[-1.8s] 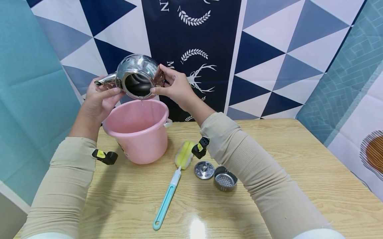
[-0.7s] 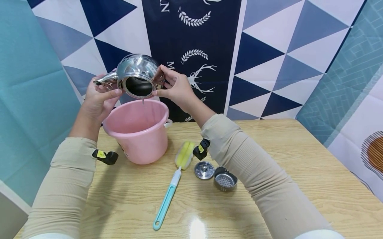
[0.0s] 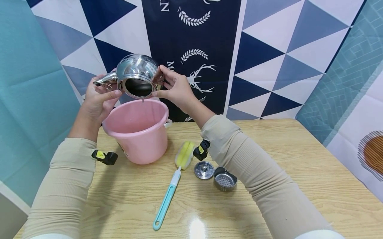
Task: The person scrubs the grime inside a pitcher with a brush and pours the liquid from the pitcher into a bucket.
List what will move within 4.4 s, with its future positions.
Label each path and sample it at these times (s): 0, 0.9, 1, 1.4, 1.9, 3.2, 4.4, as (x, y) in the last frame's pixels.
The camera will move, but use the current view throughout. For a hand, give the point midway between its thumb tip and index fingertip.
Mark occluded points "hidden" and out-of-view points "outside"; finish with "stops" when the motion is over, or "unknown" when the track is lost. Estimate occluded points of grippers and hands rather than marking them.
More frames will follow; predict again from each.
stainless steel teapot: (138, 76) (137, 74) (137, 74) (136, 74) (136, 73) (134, 71) (134, 69)

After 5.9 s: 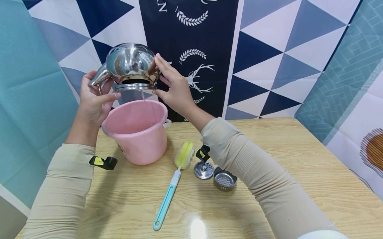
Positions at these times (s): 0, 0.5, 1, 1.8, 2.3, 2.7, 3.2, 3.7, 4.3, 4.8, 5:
stainless steel teapot: (131, 66) (129, 64) (129, 67) (131, 72) (143, 82) (148, 90) (173, 103) (201, 115) (219, 133) (220, 142) (221, 144)
left hand: (115, 82) (114, 82) (115, 85) (117, 90) (126, 93) (130, 92) (157, 95) (185, 102) (206, 120) (211, 131) (211, 132)
right hand: (160, 74) (159, 73) (158, 75) (160, 79) (165, 87) (169, 87) (192, 88) (223, 105) (240, 124) (241, 134) (240, 136)

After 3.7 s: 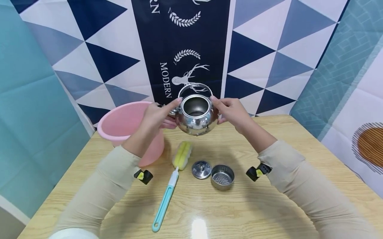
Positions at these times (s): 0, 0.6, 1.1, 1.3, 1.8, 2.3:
stainless steel teapot: (196, 115) (214, 132) (216, 141) stops
left hand: (179, 102) (201, 120) (207, 130) (207, 131) stops
right hand: (218, 104) (235, 122) (236, 133) stops

